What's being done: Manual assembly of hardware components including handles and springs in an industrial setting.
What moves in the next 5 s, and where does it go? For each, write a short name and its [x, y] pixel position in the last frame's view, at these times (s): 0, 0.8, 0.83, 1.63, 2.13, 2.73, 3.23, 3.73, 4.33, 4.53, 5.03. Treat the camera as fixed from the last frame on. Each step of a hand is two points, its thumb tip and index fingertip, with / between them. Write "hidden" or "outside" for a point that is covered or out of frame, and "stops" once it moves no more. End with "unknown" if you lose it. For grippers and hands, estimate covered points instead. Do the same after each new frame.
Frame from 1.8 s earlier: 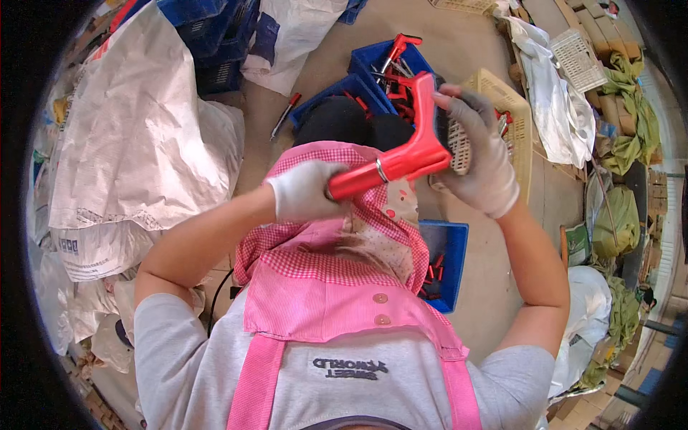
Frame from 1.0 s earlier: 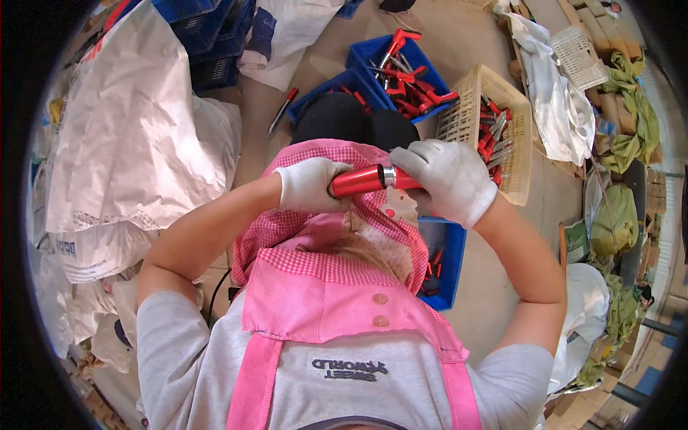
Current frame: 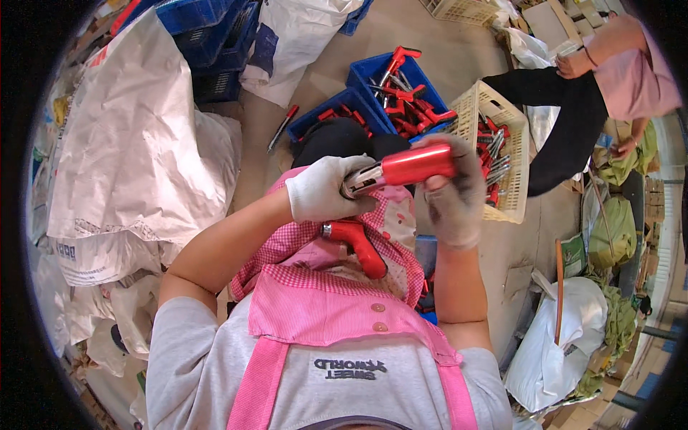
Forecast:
red pistol-grip handle: [357, 242] [357, 242] [357, 242] [357, 242] [357, 242] [357, 242] [357, 242] [354, 233] [422, 219] [418, 249] [408, 235]
steel tool barrel with spring: [360, 183] [247, 109] [250, 103] [269, 100] [325, 171] [356, 209] [355, 220] [312, 185] [311, 230] [314, 263] [312, 273]
red metal sleeve with white lettering: hidden hidden hidden hidden [441, 160] [415, 204] [387, 216] [340, 167] [343, 227] [345, 260] [347, 271]
left hand: [371, 209]/[374, 181] [308, 99]/[285, 98] [307, 95]/[282, 92] [328, 93]/[299, 95] [366, 167]/[356, 155] [357, 224]/[351, 210] [362, 242]/[367, 208] [340, 200]/[337, 176] [330, 247]/[328, 226] [335, 293]/[345, 275] [330, 298]/[334, 293]
right hand: [419, 181]/[434, 139] [408, 194]/[411, 187] [401, 180]/[403, 171] [367, 169]/[367, 164] [457, 154]/[471, 132] [433, 221]/[433, 204] [405, 235]/[391, 201] [361, 252]/[368, 221] [423, 235]/[426, 203] [422, 275]/[409, 245] [403, 256]/[396, 255]

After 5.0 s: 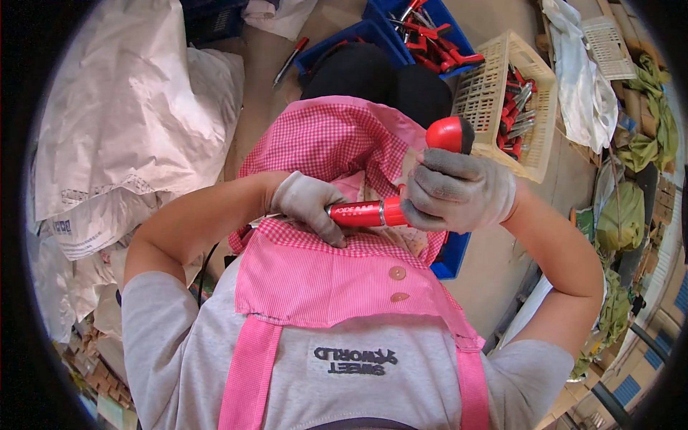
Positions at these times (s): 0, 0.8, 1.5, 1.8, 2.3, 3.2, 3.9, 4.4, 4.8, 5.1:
red pistol-grip handle: [435, 177] [422, 147] [409, 142] [421, 132] [429, 119] [508, 117] [508, 117] [508, 117] hidden hidden
steel tool barrel with spring: [317, 215] [292, 13] outside outside [345, 6] [524, 91] [524, 91] [524, 91] hidden hidden
red metal sleeve with white lettering: [356, 214] [354, 90] [362, 77] [376, 78] [380, 80] [511, 106] [511, 106] [511, 106] hidden hidden
red pistol-grip handle: hidden hidden hidden hidden hidden hidden [472, 105] [454, 158] [438, 162] [467, 162]
steel tool barrel: hidden hidden hidden hidden hidden hidden [454, 62] [343, 60] [321, 160] [297, 96]
plain red metal sleeve: hidden hidden hidden hidden hidden hidden [464, 76] [421, 111] [359, 165] [376, 131]
left hand: [336, 248]/[341, 241] [291, 1]/outside outside outside outside/[401, 3] [420, 26]/[419, 25] [424, 31]/[423, 26] [397, 92]/[400, 87] [346, 186]/[351, 165] [356, 120]/[365, 106]
right hand: [426, 202]/[419, 200] [392, 159]/[391, 121] [377, 137]/[384, 100] [400, 146]/[388, 110] [401, 127]/[421, 99] [455, 62]/[469, 69] [464, 96]/[469, 97] [467, 153]/[451, 134] [421, 174]/[414, 152] [450, 124]/[442, 113]

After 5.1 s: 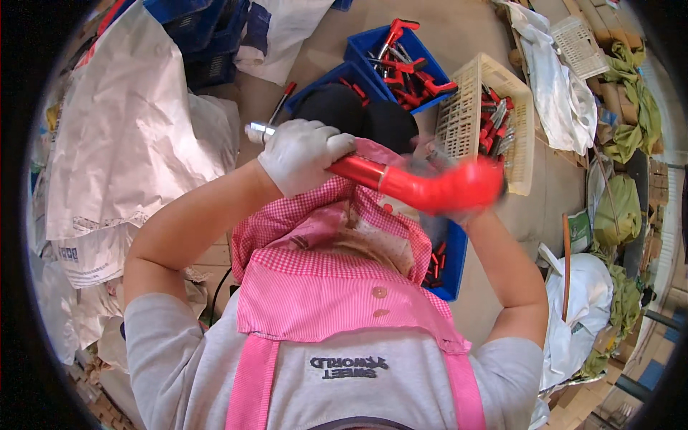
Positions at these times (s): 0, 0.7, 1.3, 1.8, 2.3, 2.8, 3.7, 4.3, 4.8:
red pistol-grip handle: [446, 188] [444, 212] [427, 150] [364, 202] stops
steel tool barrel: [290, 144] [287, 137] [297, 228] [303, 165] [292, 93] [292, 68] [343, 97] [369, 115] [374, 126]
plain red metal sleeve: [358, 170] [362, 169] [338, 217] [370, 157] [427, 254] hidden hidden hidden hidden
red metal sleeve with white lettering: hidden hidden hidden hidden hidden hidden [395, 107] [402, 104] [433, 84]
left hand: [340, 162]/[347, 150] [343, 164]/[347, 149] [330, 257]/[334, 245] [356, 168]/[353, 147] [327, 119]/[311, 113] [332, 86]/[305, 89] [371, 124]/[352, 115] [387, 138]/[374, 130] [389, 147]/[373, 140]
right hand: [422, 156]/[416, 147] [418, 137]/[386, 150] [415, 169]/[403, 153] [362, 169]/[371, 138] [417, 254]/[426, 245] [370, 130]/[364, 125] [402, 102]/[400, 103] [401, 107]/[406, 100] [439, 89]/[434, 60]

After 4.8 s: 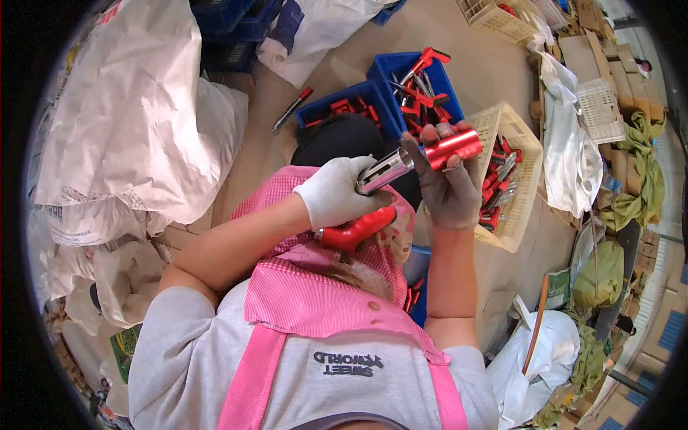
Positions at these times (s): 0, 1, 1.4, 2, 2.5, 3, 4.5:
red pistol-grip handle: [354, 231] [354, 231] hidden hidden hidden [353, 226] [398, 249]
steel tool barrel: [381, 174] [374, 210] [356, 219] [353, 222] [351, 223] [284, 172] [282, 269]
red metal sleeve with white lettering: [453, 149] [428, 199] [393, 208] [388, 213] [386, 215] [306, 134] [327, 271]
left hand: [390, 201]/[376, 187] [369, 236]/[372, 203] [374, 236]/[379, 198] [362, 236]/[377, 197] [359, 234]/[378, 201] [323, 163]/[311, 152] [310, 299]/[322, 291]
right hand: [457, 160]/[461, 122] [434, 212]/[448, 169] [419, 223]/[415, 190] [408, 226]/[399, 190] [404, 226]/[394, 193] [363, 236]/[344, 224] [394, 270]/[384, 269]

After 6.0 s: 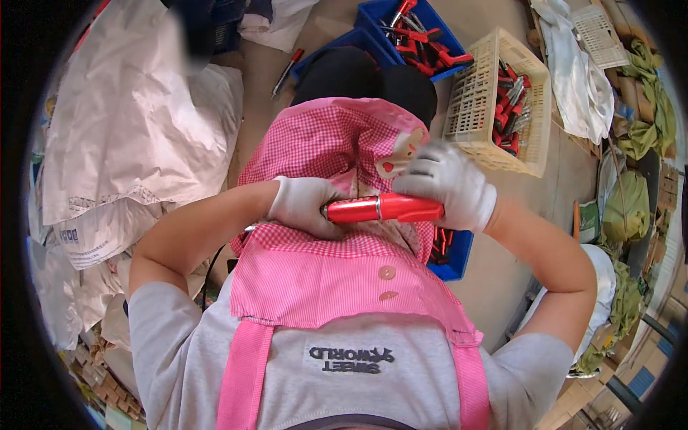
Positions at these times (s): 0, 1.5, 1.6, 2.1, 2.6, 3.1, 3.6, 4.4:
red pistol-grip handle: [415, 209] [565, 76] [509, 85] [540, 108] [524, 67] hidden hidden hidden
steel tool barrel: [306, 216] outside outside [554, 78] [519, 26] [519, 26] hidden hidden
red metal sleeve with white lettering: [353, 210] [583, 32] [547, 31] [544, 99] [524, 60] [524, 60] hidden hidden
red pistol-grip handle: hidden hidden hidden hidden [406, 59] [435, 87] [496, 153] [443, 160]
steel tool barrel: hidden hidden hidden hidden hidden hidden [414, 46] [306, 152]
plain red metal sleeve: hidden hidden hidden hidden hidden hidden [477, 99] [372, 162]
left hand: [337, 240]/[349, 228] outside outside/[398, 10] [390, 31]/[393, 33] [405, 36]/[405, 39] [415, 38]/[416, 42] [460, 82]/[468, 75] [351, 178]/[361, 156]
right hand: [413, 205]/[402, 195] [421, 128]/[426, 96] [396, 131]/[402, 106] [520, 117]/[528, 127] [410, 53]/[417, 58] [427, 80]/[440, 84] [505, 160]/[498, 120] [443, 155]/[456, 121]

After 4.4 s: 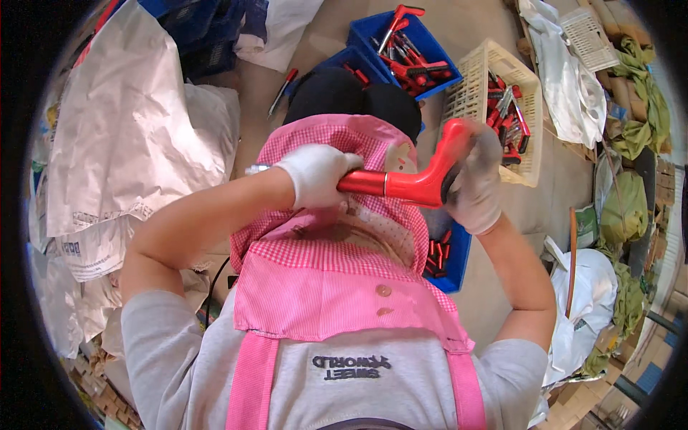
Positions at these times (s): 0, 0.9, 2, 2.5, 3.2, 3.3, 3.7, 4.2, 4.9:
red pistol-grip handle: [432, 177] [441, 202] [378, 200] stops
steel tool barrel: [299, 175] [297, 110] [332, 164] [291, 144] [323, 95] [342, 89] [380, 123] [362, 177] [319, 204]
plain red metal sleeve: [362, 183] [375, 171] [365, 149] [427, 241] hidden hidden hidden hidden hidden
red metal sleeve: hidden hidden hidden [442, 77] [439, 67] [459, 60] [500, 82] [441, 148] [378, 173]
left hand: [343, 199]/[352, 178] [354, 147]/[359, 139] [368, 182]/[373, 154] [321, 169]/[311, 154] [335, 98]/[328, 109] [351, 89]/[343, 104] [380, 129]/[374, 130] [372, 173]/[377, 180] [358, 184]/[358, 200]
right hand: [428, 175]/[439, 142] [423, 185]/[388, 199] [363, 174]/[378, 126] [422, 232]/[429, 232] [410, 116]/[417, 120] [429, 122]/[432, 123] [469, 126]/[481, 114] [436, 165]/[441, 143] [403, 191]/[394, 165]

